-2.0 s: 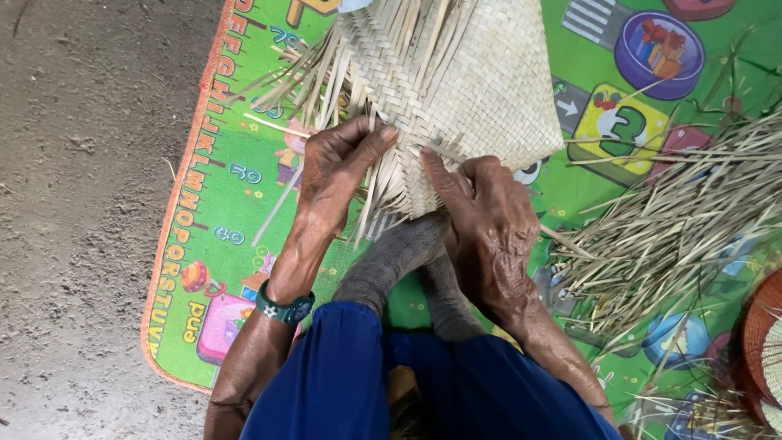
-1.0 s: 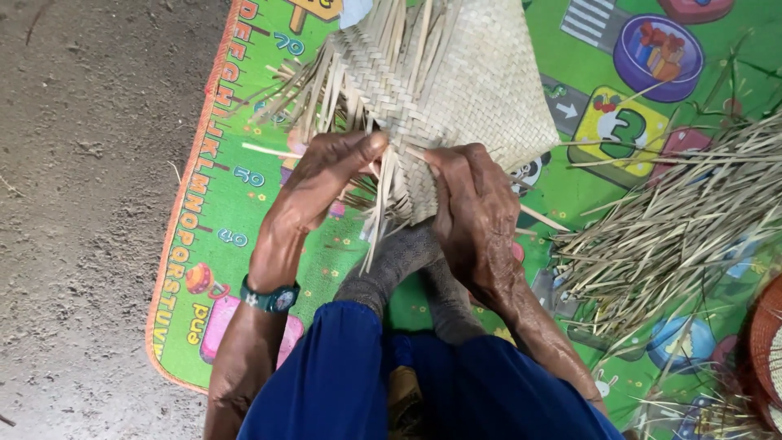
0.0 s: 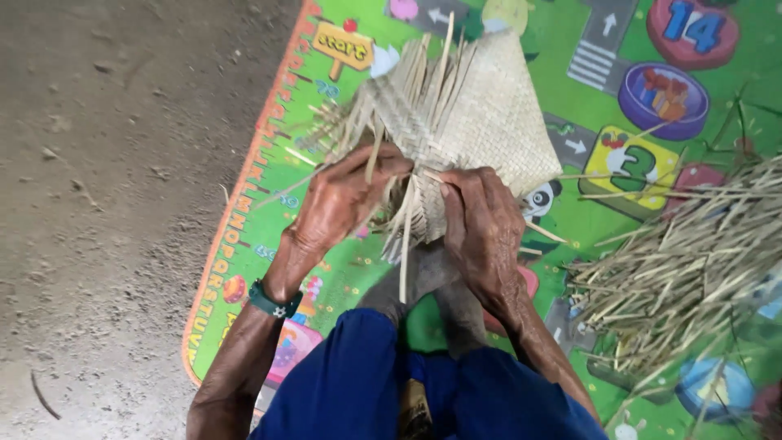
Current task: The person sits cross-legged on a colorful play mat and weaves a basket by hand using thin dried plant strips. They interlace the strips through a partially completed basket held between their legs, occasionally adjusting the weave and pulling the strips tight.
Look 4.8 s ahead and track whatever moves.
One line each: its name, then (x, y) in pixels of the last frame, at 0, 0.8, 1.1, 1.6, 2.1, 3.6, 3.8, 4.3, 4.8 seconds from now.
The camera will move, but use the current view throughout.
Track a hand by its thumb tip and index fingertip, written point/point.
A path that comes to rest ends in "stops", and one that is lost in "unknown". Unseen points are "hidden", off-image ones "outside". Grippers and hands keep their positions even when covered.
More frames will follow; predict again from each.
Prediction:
partly woven straw basket: (450, 132) (437, 129) (427, 129) (430, 129) (426, 132) (431, 130) (429, 129) (432, 126) (445, 137)
thin pointed weaving stick: (494, 208) (488, 202) (474, 199) (481, 200) (483, 203) (483, 195) (483, 196) (488, 238) (476, 234)
left hand: (387, 174)/(409, 171) (386, 167)/(386, 167) (372, 174)/(370, 171) (372, 175)/(365, 170) (368, 176)/(362, 174) (385, 176)/(377, 173) (376, 168)/(374, 168) (388, 165)/(383, 164) (417, 203)/(407, 207)
right hand: (446, 185)/(443, 177) (425, 180)/(432, 172) (413, 185)/(422, 178) (412, 186)/(422, 182) (413, 188)/(426, 187) (419, 182)/(446, 181) (418, 190)/(443, 180) (457, 218)/(459, 216) (442, 219)/(449, 219)

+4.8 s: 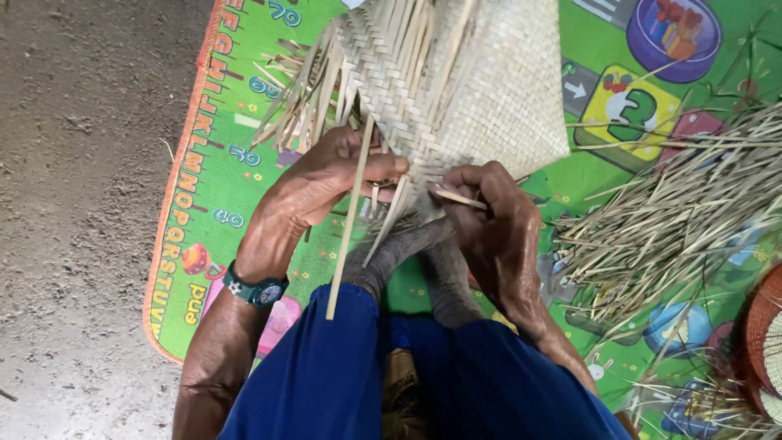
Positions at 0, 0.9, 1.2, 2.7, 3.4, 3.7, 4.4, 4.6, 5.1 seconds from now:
thin pointed weaving stick: (479, 205) (522, 225) (523, 219) (518, 199) (559, 210) (517, 195) stops
left hand: (410, 170)/(397, 172) (404, 137)/(400, 158) (403, 160)/(391, 165) (385, 147)/(381, 160) (392, 134)/(370, 165) (381, 131)/(389, 155) (380, 133)/(388, 156) (383, 133)/(391, 155) (400, 150)/(393, 172)
right hand: (440, 188)/(448, 188) (506, 216)/(515, 221) (503, 207)/(511, 212) (494, 182)/(503, 193) (486, 183)/(477, 172) (472, 179)/(436, 161) (466, 184)/(436, 166) (469, 182)/(437, 166) (479, 184)/(443, 163)

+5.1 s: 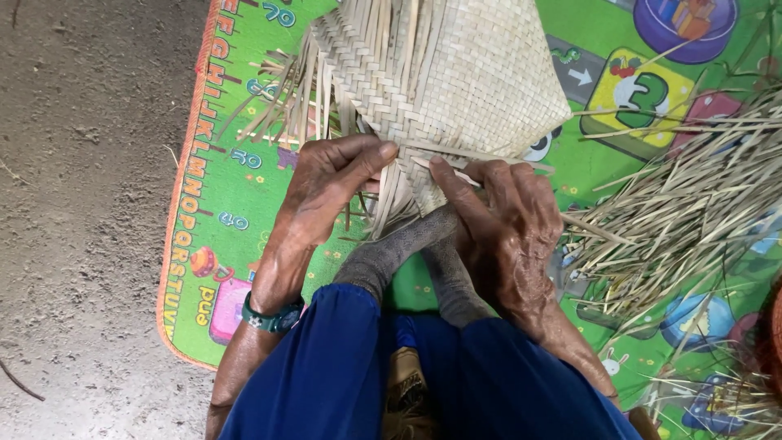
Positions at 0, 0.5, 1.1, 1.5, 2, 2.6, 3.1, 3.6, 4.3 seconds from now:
thin pointed weaving stick: (513, 198) (511, 191) (515, 189) (504, 184) (504, 180) (497, 179) (504, 173) (501, 173) (499, 180)
left hand: (393, 149)/(388, 172) (396, 147)/(398, 168) (391, 138)/(404, 150) (368, 162)/(380, 145) (380, 144)/(376, 156) (380, 139)/(374, 151) (385, 164)/(388, 137) (366, 188)/(365, 179) (368, 151)/(362, 157)
right hand: (474, 181)/(437, 162) (450, 173)/(440, 165) (442, 167)/(437, 163) (437, 166)/(423, 163) (445, 169)/(425, 170) (438, 162)/(420, 166) (440, 157)/(427, 149) (438, 154)/(427, 149) (415, 161)/(430, 162)

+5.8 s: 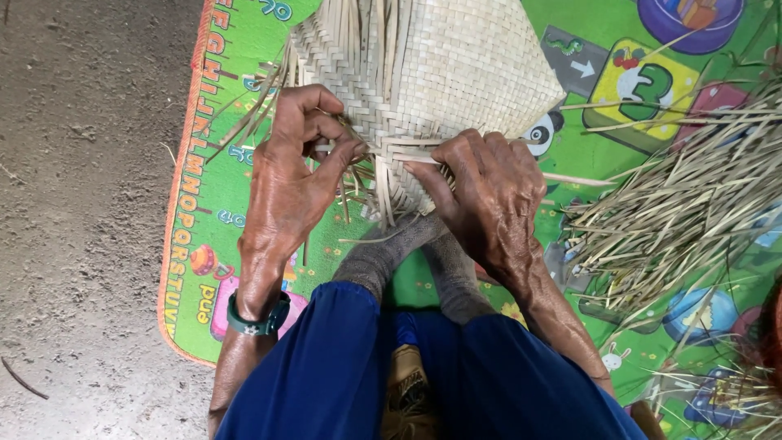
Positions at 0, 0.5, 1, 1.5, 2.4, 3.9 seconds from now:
thin pointed weaving stick: (511, 171) (517, 167) (520, 160) (521, 196) (479, 184) (509, 199)
left hand: (360, 145)/(335, 111) (377, 147)/(363, 115) (345, 131)/(319, 100) (344, 128)/(323, 123) (392, 130)/(383, 162) (368, 112)/(376, 136)
right hand: (404, 162)/(441, 164) (411, 164)/(463, 157) (416, 160)/(466, 147) (475, 172)/(497, 169) (424, 163)/(429, 156) (508, 171)/(508, 184)

